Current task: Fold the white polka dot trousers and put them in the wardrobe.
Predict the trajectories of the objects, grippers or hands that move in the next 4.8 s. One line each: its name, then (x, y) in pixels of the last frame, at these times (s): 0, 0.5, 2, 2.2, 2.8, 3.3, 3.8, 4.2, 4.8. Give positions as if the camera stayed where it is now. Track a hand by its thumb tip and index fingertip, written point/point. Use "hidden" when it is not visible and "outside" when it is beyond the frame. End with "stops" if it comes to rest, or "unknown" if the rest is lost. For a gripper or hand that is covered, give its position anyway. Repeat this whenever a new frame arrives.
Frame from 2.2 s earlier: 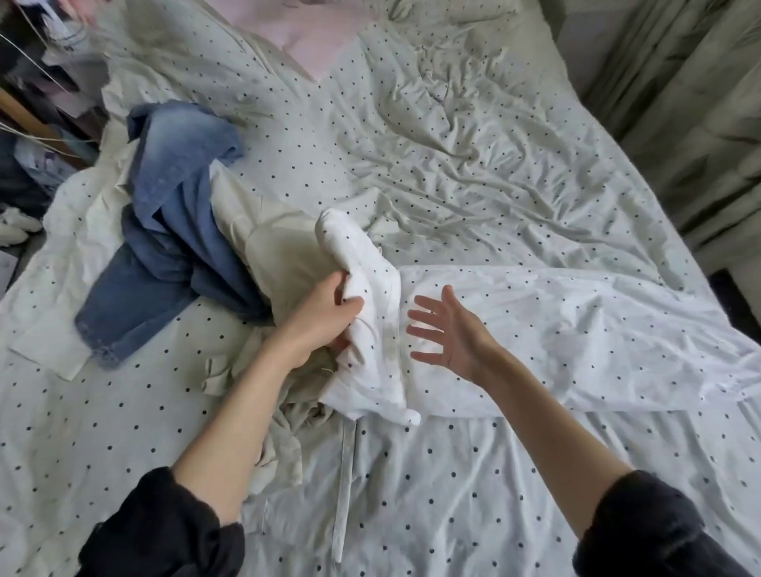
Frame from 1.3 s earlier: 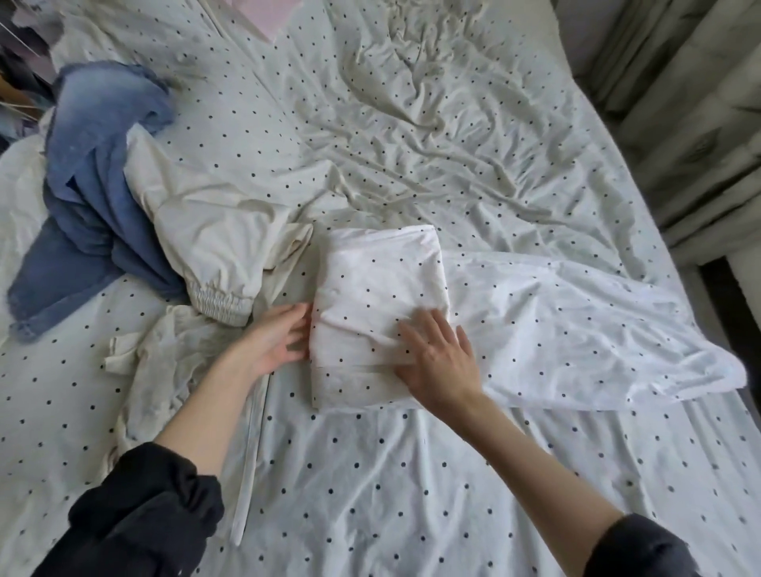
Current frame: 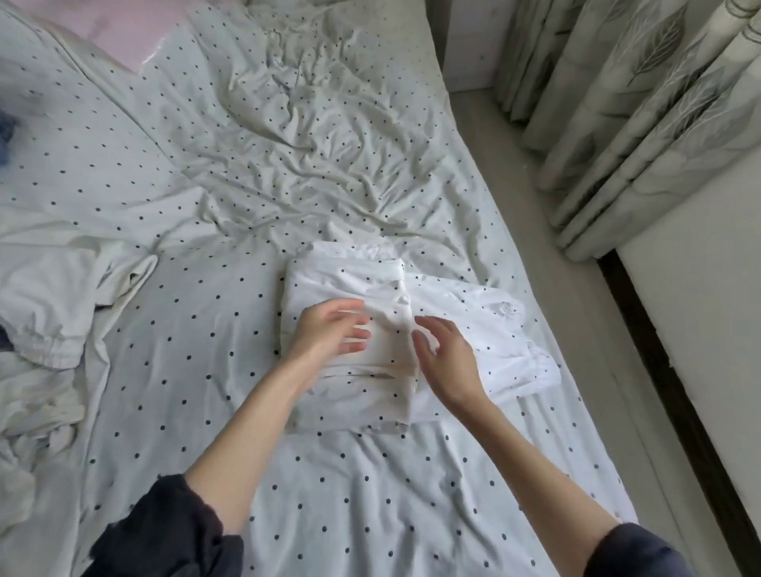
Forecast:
white polka dot trousers: (392, 339) (384, 338) (397, 347) (396, 343) (392, 345) (399, 343) (423, 344) (415, 389) (410, 387)
left hand: (354, 317)/(361, 305) (301, 332)/(303, 323) (376, 339)/(382, 305) (373, 348)/(368, 312) (377, 341)/(374, 305) (295, 344)/(347, 310) (341, 338)/(370, 331) (346, 399)/(359, 379) (342, 359)/(340, 357)
right hand: (418, 331)/(415, 317) (359, 376)/(364, 319) (438, 338)/(437, 318) (392, 341)/(397, 313) (383, 355)/(397, 323) (317, 406)/(381, 360) (442, 434)/(424, 377) (447, 458)/(440, 432) (481, 417)/(480, 423)

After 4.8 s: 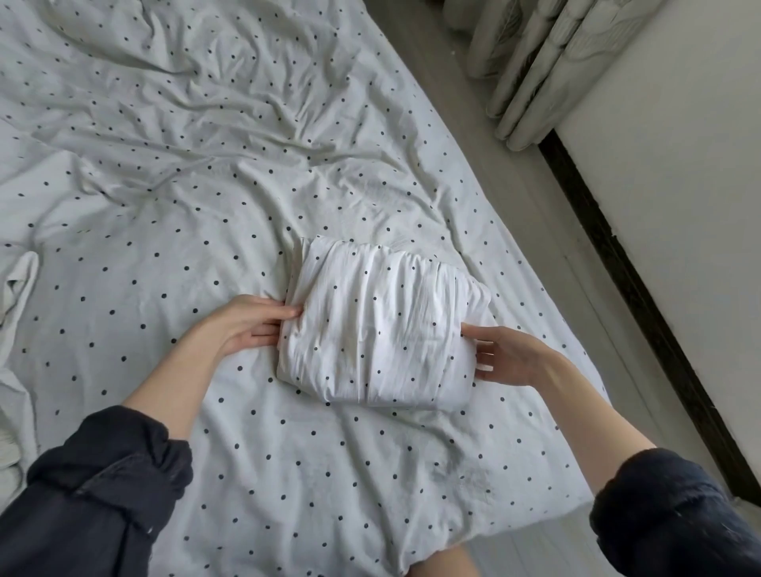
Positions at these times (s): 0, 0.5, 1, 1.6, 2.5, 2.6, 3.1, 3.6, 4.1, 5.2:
white polka dot trousers: (380, 324) (380, 322) (390, 361) (394, 368) (353, 349) (354, 348) (384, 354) outside hidden hidden
left hand: (302, 315)/(299, 312) (299, 316)/(301, 313) (306, 371)/(300, 367) (423, 318)/(415, 279) (289, 333)/(299, 324) (293, 334)/(302, 320) (313, 325)/(323, 319) outside unknown
right hand: (456, 333)/(455, 339) (456, 333)/(452, 338) (467, 361)/(465, 365) (454, 424)/(447, 440) (422, 358)/(419, 359) (418, 368)/(413, 369) (477, 356)/(478, 366) outside unknown

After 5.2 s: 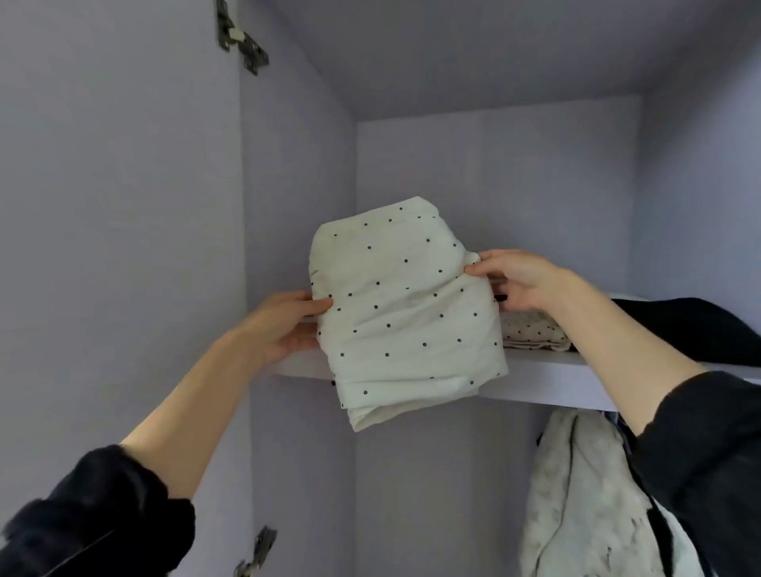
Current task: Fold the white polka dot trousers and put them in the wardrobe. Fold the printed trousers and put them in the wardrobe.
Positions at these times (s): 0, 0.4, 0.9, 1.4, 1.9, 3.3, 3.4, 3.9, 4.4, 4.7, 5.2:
white polka dot trousers: (407, 312) (382, 278) (385, 304) (373, 305) (369, 325) hidden hidden hidden hidden hidden hidden
left hand: (335, 304)/(341, 300) (332, 284)/(335, 280) (345, 280)/(339, 277) (350, 297)/(349, 288) outside/(164, 540) unknown
right hand: (462, 277)/(464, 267) (406, 243)/(407, 236) (377, 258)/(376, 266) (366, 299)/(365, 292) (219, 512)/(208, 484) unknown

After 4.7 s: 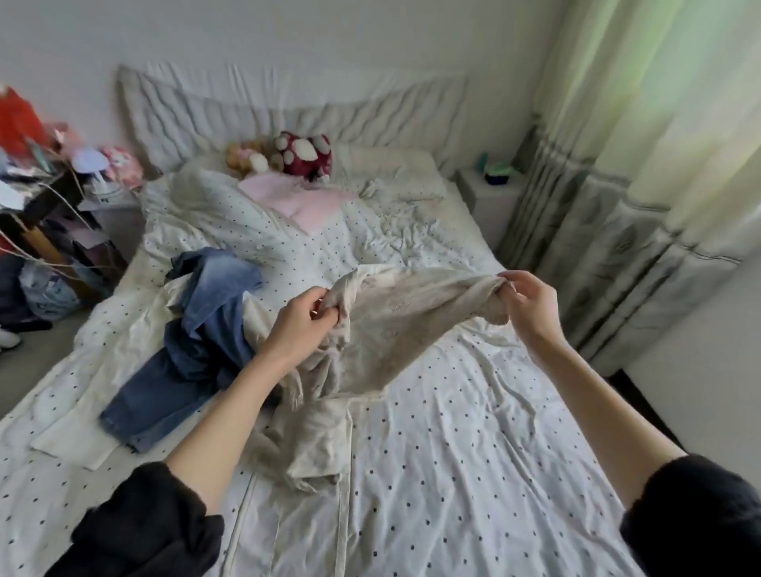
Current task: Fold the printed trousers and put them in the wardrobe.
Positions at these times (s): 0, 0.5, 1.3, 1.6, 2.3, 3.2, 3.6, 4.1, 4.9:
beige printed trousers: (375, 339) (453, 495) (459, 488) (476, 469) (569, 388) (759, 37) outside (634, 247) (583, 376)
left hand: (335, 308)/(335, 314) (423, 490)/(418, 486) (461, 405)/(448, 378) (465, 365)/(461, 367) (510, 222)/(501, 226) outside unknown
right hand: (503, 283)/(491, 274) (554, 486)/(546, 495) (529, 519)/(539, 520) (563, 459)/(573, 463) outside unknown

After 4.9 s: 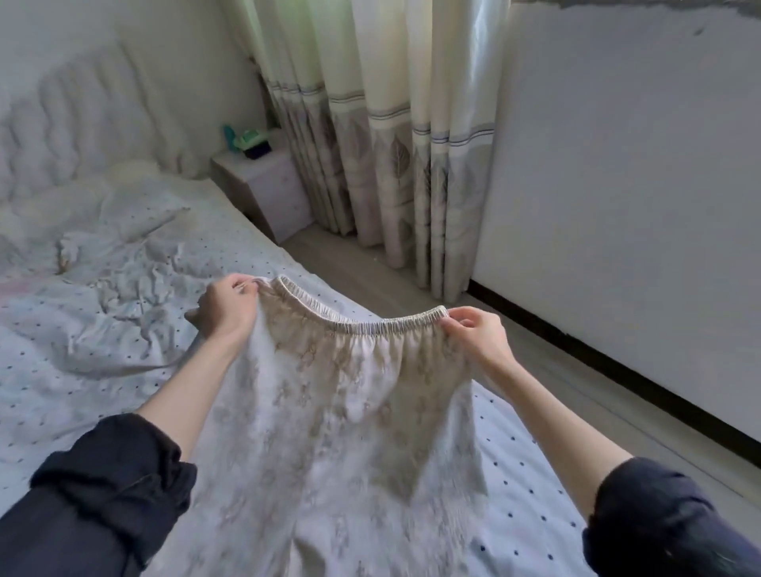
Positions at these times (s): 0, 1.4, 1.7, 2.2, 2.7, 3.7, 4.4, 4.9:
beige printed trousers: (345, 452) (335, 513) (301, 531) outside outside outside outside outside
left hand: (248, 281)/(254, 282) (335, 506)/(324, 466) outside outside outside outside outside outside
right hand: (441, 319)/(437, 316) (406, 534)/(406, 498) outside outside outside outside outside outside

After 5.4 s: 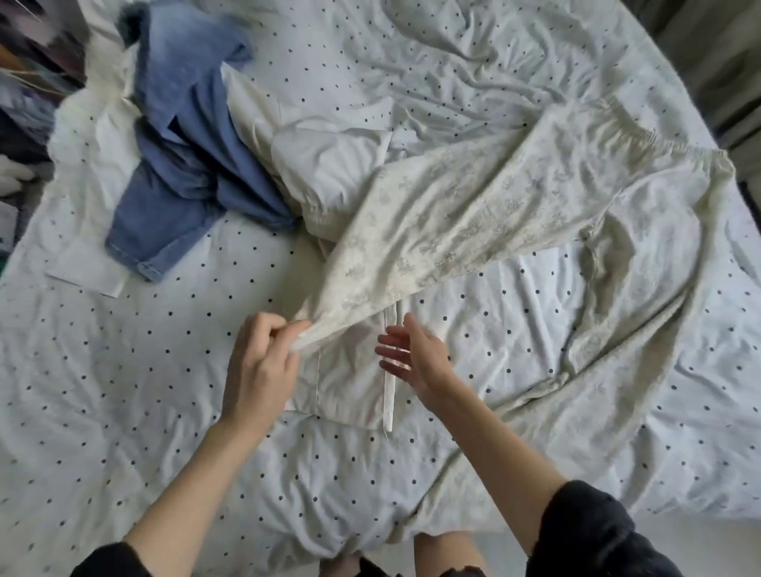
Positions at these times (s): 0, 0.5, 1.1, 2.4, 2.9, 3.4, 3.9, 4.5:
beige printed trousers: (559, 226) (529, 253) (503, 262) (438, 325) (459, 326) (488, 328) (509, 400) (428, 427)
left hand: (280, 337)/(301, 319) (310, 356)/(330, 350) (325, 321)/(349, 349) (190, 386)/(196, 371) (376, 498)/(388, 487) (422, 501)/(414, 510) (398, 563)/(387, 572) (309, 555)/(298, 559)
right hand: (404, 317)/(384, 333) (377, 374)/(359, 389) (339, 413)/(329, 416) (274, 486)/(271, 488) (411, 537)/(430, 522) (503, 531)/(502, 521) outside outside

